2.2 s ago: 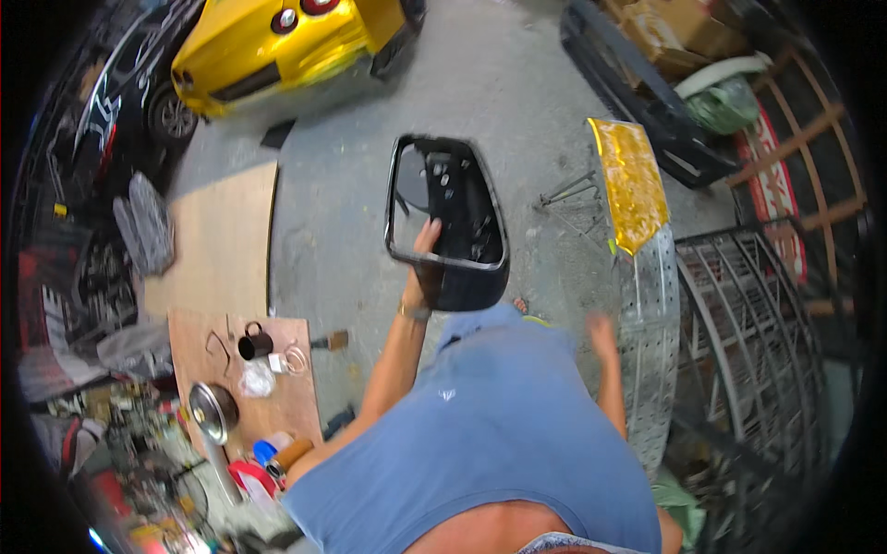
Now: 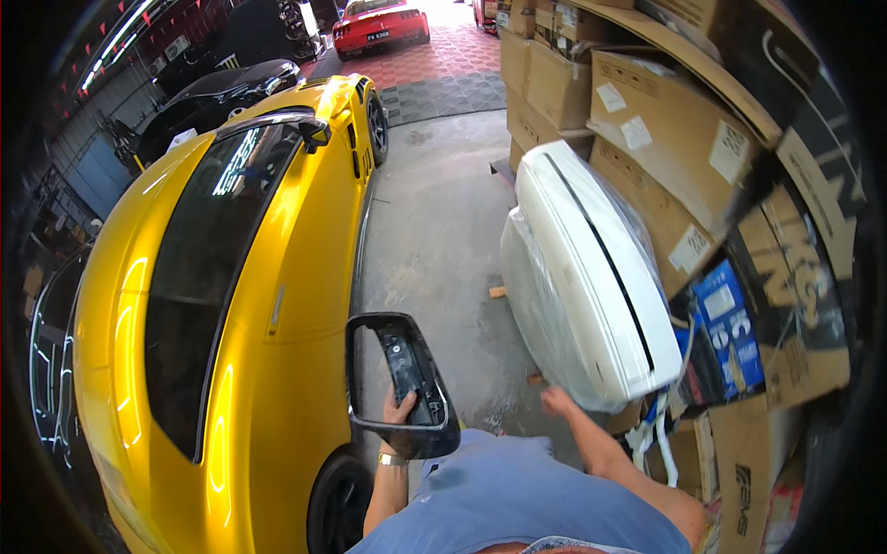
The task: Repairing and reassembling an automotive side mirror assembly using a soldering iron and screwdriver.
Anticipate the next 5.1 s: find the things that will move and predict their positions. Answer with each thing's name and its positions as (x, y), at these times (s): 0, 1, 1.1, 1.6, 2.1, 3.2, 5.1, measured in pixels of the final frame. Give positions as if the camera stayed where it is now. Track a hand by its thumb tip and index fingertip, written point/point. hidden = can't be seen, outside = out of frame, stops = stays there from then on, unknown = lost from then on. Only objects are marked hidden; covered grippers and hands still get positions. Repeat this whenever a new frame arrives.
black side mirror housing: (403, 384) (397, 88) (400, 81) (415, 49) (429, 36) (444, 19) (454, 2)
left hand: (415, 393)/(412, 376) (402, 86)/(402, 89) (403, 79)/(403, 82) (417, 49)/(418, 50) (430, 35)/(429, 37) (444, 18)/(444, 20) (455, 2)/(456, 3)
right hand: (541, 396)/(540, 402) (483, 156)/(484, 160) (476, 119)/(477, 122) (491, 129)/(491, 131) (473, 62)/(474, 64) (472, 26)/(472, 28) (475, 24)/(477, 25)

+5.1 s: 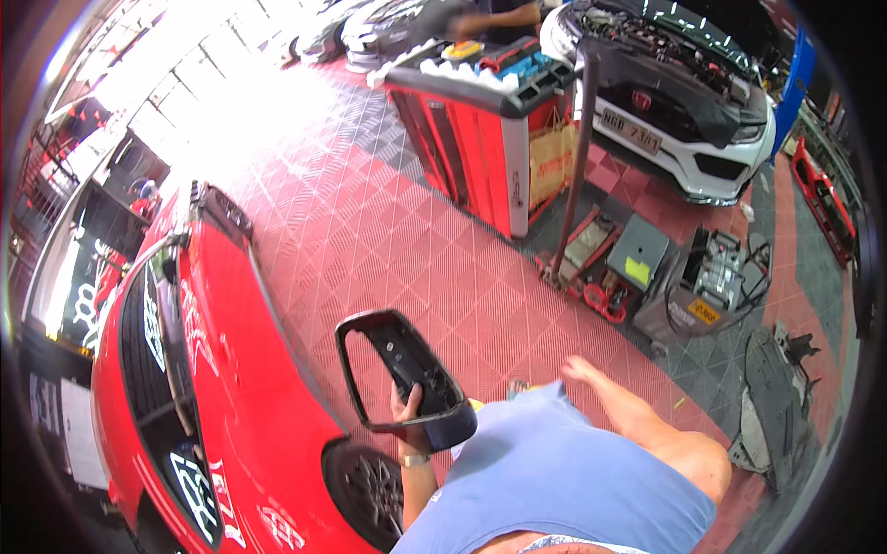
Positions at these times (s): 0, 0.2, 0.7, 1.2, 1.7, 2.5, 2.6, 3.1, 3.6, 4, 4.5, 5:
black side mirror housing: (405, 379) (360, 289) (342, 146) (355, 119) (363, 98) (365, 87) (365, 86) (364, 90) (368, 87) (367, 88) (371, 86) (376, 81)
red and black screwdriver handle: hidden hidden hidden hidden hidden hidden hidden (438, 48) (438, 48) (443, 46) (452, 29) (462, 24)
left hand: (419, 384)/(414, 366) (372, 294)/(371, 281) (348, 148)/(348, 144) (362, 119)/(362, 118) (369, 97)/(370, 98) (370, 84)/(374, 87) (370, 83)/(375, 87) (369, 88)/(372, 90) (372, 86)/(376, 87) (373, 86)/(377, 88) (376, 85)/(380, 87) (380, 81)/(385, 83)
right hand: (568, 371)/(569, 364) (447, 189)/(444, 183) (452, 51)/(451, 48) (463, 56)/(458, 55) (476, 60)/(453, 55) (445, 62)/(456, 58) (446, 63)/(457, 58) (446, 61)/(463, 55) (450, 60)/(461, 58) (456, 60)/(465, 55) (468, 43)/(472, 42) (479, 41)/(479, 34)

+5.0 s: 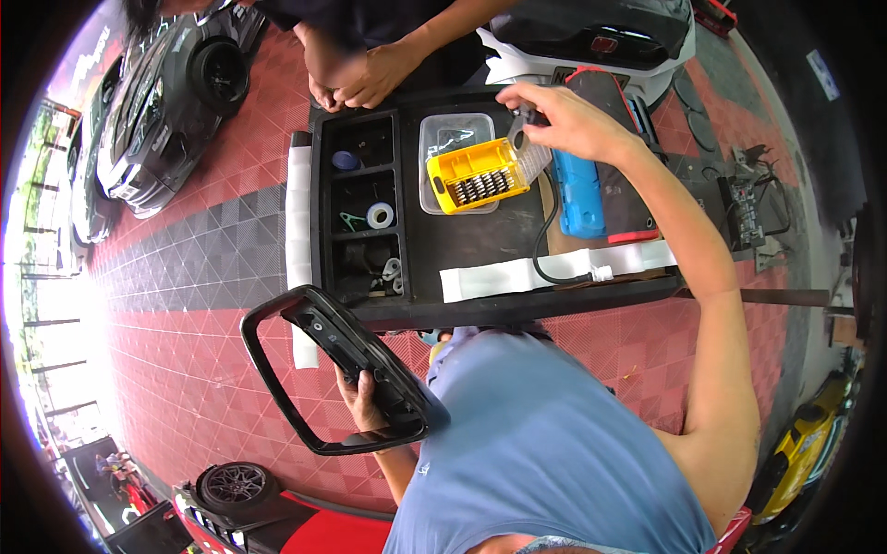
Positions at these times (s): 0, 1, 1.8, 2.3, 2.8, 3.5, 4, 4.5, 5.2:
black side mirror housing: (341, 371) (316, 348) (356, 325) stops
yellow screwdriver bit case with clear lid: (477, 177) (458, 184) stops
red and black screwdriver handle: (528, 115) (517, 136) (534, 289) (527, 299) stops
left hand: (365, 375)/(347, 347) (340, 352)/(326, 320) (376, 327)/(364, 306) stops
right hand: (528, 125)/(503, 97) (521, 155)/(516, 137) (513, 305)/(510, 279) (508, 319)/(506, 292) stops

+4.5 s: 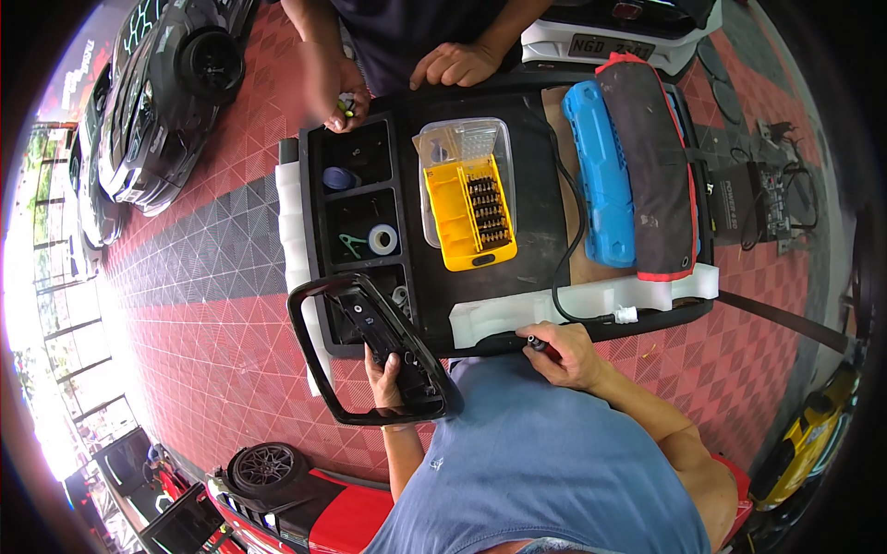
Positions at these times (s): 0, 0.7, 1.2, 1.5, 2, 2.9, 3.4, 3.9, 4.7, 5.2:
red and black screwdriver handle: (543, 348) (542, 345) (580, 209) (526, 185) (512, 180) (569, 218) (573, 221) (572, 206) (571, 200) (534, 169)
small metal screwdriver bit: hidden hidden hidden hidden hidden (526, 204) (536, 211) hidden hidden (506, 184)
right hand: (527, 350)/(523, 331) (527, 350)/(521, 329) (548, 226)/(551, 206) (505, 197)/(507, 191) (493, 190)/(499, 183) (536, 208)/(530, 197) (545, 205)/(544, 192) (551, 203)/(546, 198) (554, 210)/(557, 207) (511, 180)/(512, 182)

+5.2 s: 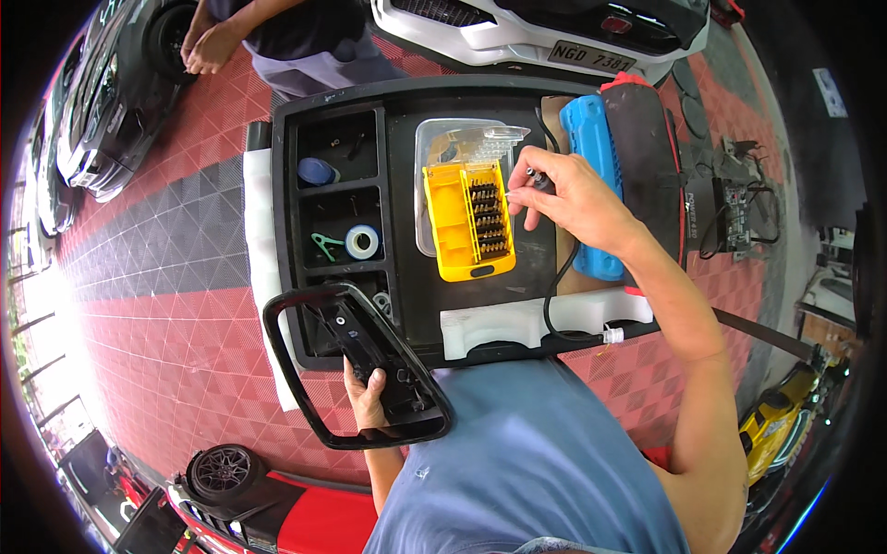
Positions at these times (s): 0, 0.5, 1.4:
red and black screwdriver handle: (542, 181) (513, 194) (503, 206)
right hand: (517, 191)/(517, 192) (500, 200)/(497, 192) (488, 212)/(480, 201)

